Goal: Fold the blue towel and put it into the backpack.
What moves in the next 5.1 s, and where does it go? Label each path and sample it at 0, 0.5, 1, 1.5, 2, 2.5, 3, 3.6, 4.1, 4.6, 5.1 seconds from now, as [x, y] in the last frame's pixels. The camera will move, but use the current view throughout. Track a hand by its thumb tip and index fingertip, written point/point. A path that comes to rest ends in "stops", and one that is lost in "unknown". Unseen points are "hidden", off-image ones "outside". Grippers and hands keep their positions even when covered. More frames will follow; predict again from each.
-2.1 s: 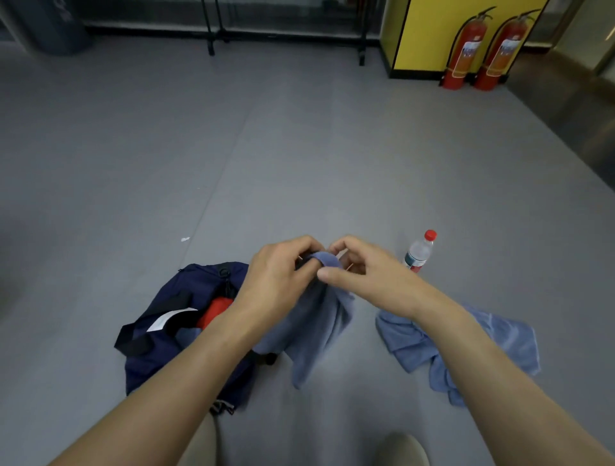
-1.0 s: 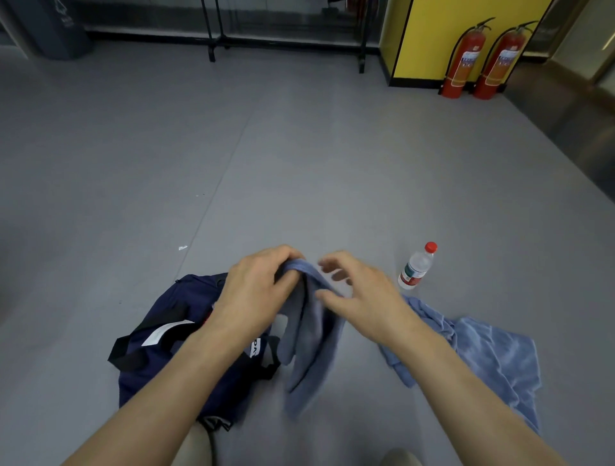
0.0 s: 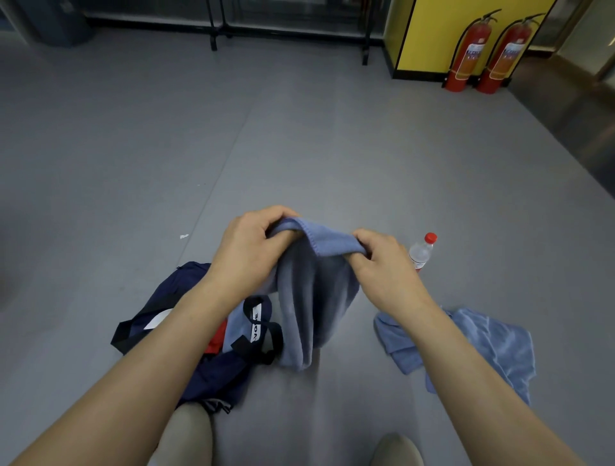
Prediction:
blue towel: [309, 286] [302, 299] [313, 289] [323, 263] [346, 157] [337, 262] [330, 326] [327, 323] [325, 316] [326, 312] [330, 357]
left hand: [292, 229]/[305, 229] [318, 244]/[316, 243] [262, 236]/[264, 234] [264, 193]/[267, 194] [278, 100]/[283, 104] [286, 288]/[292, 287] [285, 392]/[282, 412] [318, 267]/[314, 255] [294, 249]/[297, 246] [293, 244]/[293, 244] [291, 297]/[293, 295]
right hand: [356, 253]/[351, 259] [351, 246]/[340, 246] [383, 241]/[376, 244] [391, 202]/[382, 201] [437, 99]/[427, 108] [383, 301]/[375, 299] [371, 412]/[367, 426] [349, 274]/[351, 263] [357, 262]/[358, 251] [363, 253]/[359, 249] [384, 313]/[380, 312]

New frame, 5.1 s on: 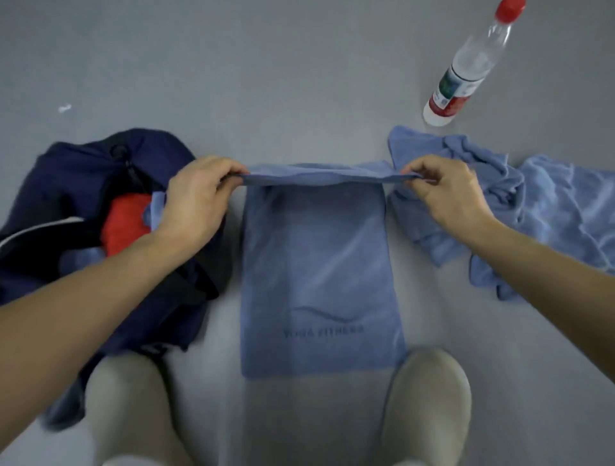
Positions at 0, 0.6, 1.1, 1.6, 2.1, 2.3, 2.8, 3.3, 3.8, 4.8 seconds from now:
blue towel: [320, 264] [320, 305] [319, 283] [320, 275] [317, 265] [315, 286] [313, 302] [312, 269] [313, 246] [306, 231]
left hand: [235, 176]/[240, 171] [259, 379]/[257, 374] [302, 241]/[291, 209] [259, 209]/[261, 196] [244, 195]/[247, 192] [236, 255]/[242, 248] [280, 304]/[280, 288] [304, 238]/[300, 210] [326, 254]/[321, 225] [322, 311]/[312, 285]
right hand: [410, 179]/[402, 178] [396, 370]/[396, 369] [352, 244]/[355, 215] [373, 204]/[367, 192] [383, 203]/[380, 200] [393, 261]/[392, 257] [347, 303]/[349, 284] [355, 299]/[354, 261] [355, 324]/[341, 300] [339, 278]/[336, 279]

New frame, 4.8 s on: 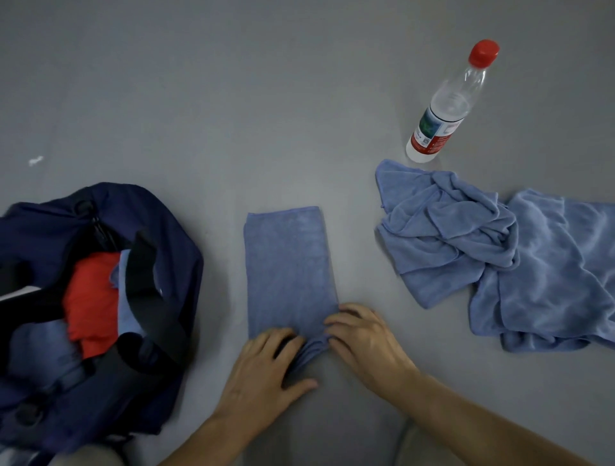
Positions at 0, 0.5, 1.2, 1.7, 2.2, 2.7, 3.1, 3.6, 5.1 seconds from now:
blue towel: [290, 283] [289, 272] [287, 262] [294, 270] [294, 263] [297, 290] [288, 291] [238, 250] [48, 332]
navy backpack: [94, 315] [94, 315] [94, 315] [94, 315] [94, 315] [94, 315] [94, 315] [94, 315] [9, 350]
left hand: [311, 376]/[300, 344] [291, 301]/[283, 298] [283, 317]/[279, 283] [283, 287]/[278, 276] [292, 314]/[289, 279] [287, 290]/[280, 285] [269, 271]/[242, 287] [233, 227]/[235, 229] outside/[11, 326]
right hand: [329, 337]/[325, 336] [320, 303]/[337, 308] [321, 312]/[310, 288] [317, 286]/[324, 266] [318, 305]/[313, 272] [312, 285]/[323, 275] [310, 275]/[301, 253] [250, 258]/[252, 203] [60, 342]/[44, 296]

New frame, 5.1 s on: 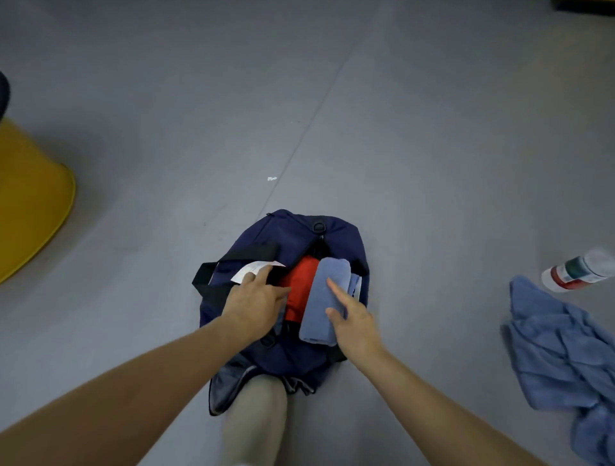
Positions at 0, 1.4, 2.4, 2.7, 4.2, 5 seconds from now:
blue towel: [324, 300] [254, 283] [250, 288] hidden hidden hidden
blue towel: [562, 331] [562, 331] [562, 331] [562, 331] outside [561, 359]
navy backpack: [285, 298] [298, 297] [295, 294] [271, 283] stops
left hand: [284, 294]/[292, 285] [230, 301]/[247, 259] [252, 310]/[248, 262] [329, 295]/[321, 246] outside outside
right hand: [330, 308]/[327, 279] [248, 306]/[260, 267] [245, 312]/[256, 267] [332, 293]/[340, 249] outside outside

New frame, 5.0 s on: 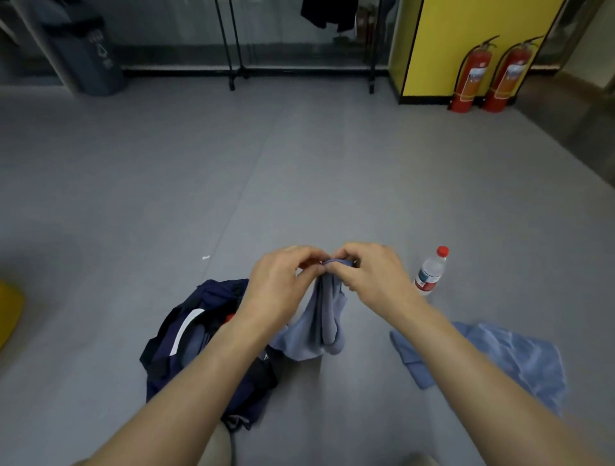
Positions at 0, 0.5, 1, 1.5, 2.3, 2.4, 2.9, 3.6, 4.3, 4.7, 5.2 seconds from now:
blue towel: [315, 317] [313, 300] [311, 300] [335, 284] [348, 218] [347, 238] [341, 328] [338, 341] [335, 335] [336, 338] [343, 379]
left hand: [325, 261]/[330, 259] [294, 251]/[300, 253] [288, 240]/[294, 243] [268, 248]/[281, 252] [280, 197]/[283, 197] [284, 237]/[288, 236] [283, 427]/[292, 406] [323, 290]/[323, 277] [308, 270]/[308, 268] [310, 262]/[311, 261] [295, 347]/[299, 345]
right hand: [326, 262]/[331, 270] [330, 252]/[330, 259] [323, 267]/[345, 275] [393, 258]/[399, 263] [425, 199]/[422, 199] [417, 248]/[416, 248] [388, 423]/[388, 425] [364, 292]/[364, 280] [365, 274]/[366, 263] [375, 273]/[372, 273] [391, 366]/[388, 368]

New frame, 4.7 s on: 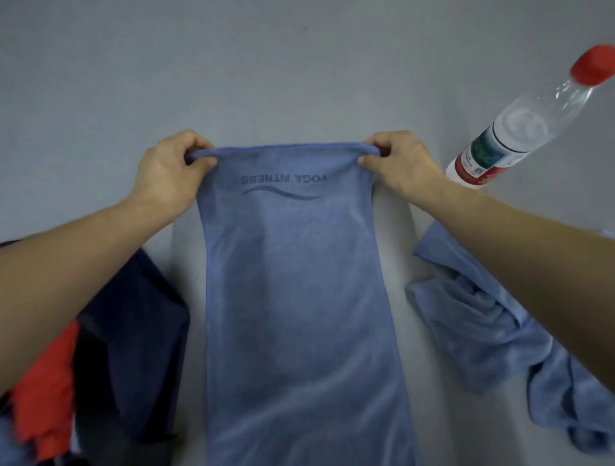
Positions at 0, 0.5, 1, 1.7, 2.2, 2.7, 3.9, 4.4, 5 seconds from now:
blue towel: [300, 303] outside outside [321, 442] [319, 433] [316, 396] [306, 369] [300, 363] [301, 356]
left hand: [208, 157]/[212, 154] [161, 451]/[172, 441] outside [273, 354]/[255, 304] [221, 333]/[231, 304] [216, 295]/[217, 298] [317, 322]/[315, 277] [328, 368]/[320, 320] outside/[308, 438]
right hand: [367, 159]/[360, 160] [437, 433]/[431, 444] outside [360, 346]/[357, 297] [384, 330]/[377, 292] [398, 295]/[398, 294] outside/[340, 422] outside/[344, 430] [356, 441]/[357, 434]

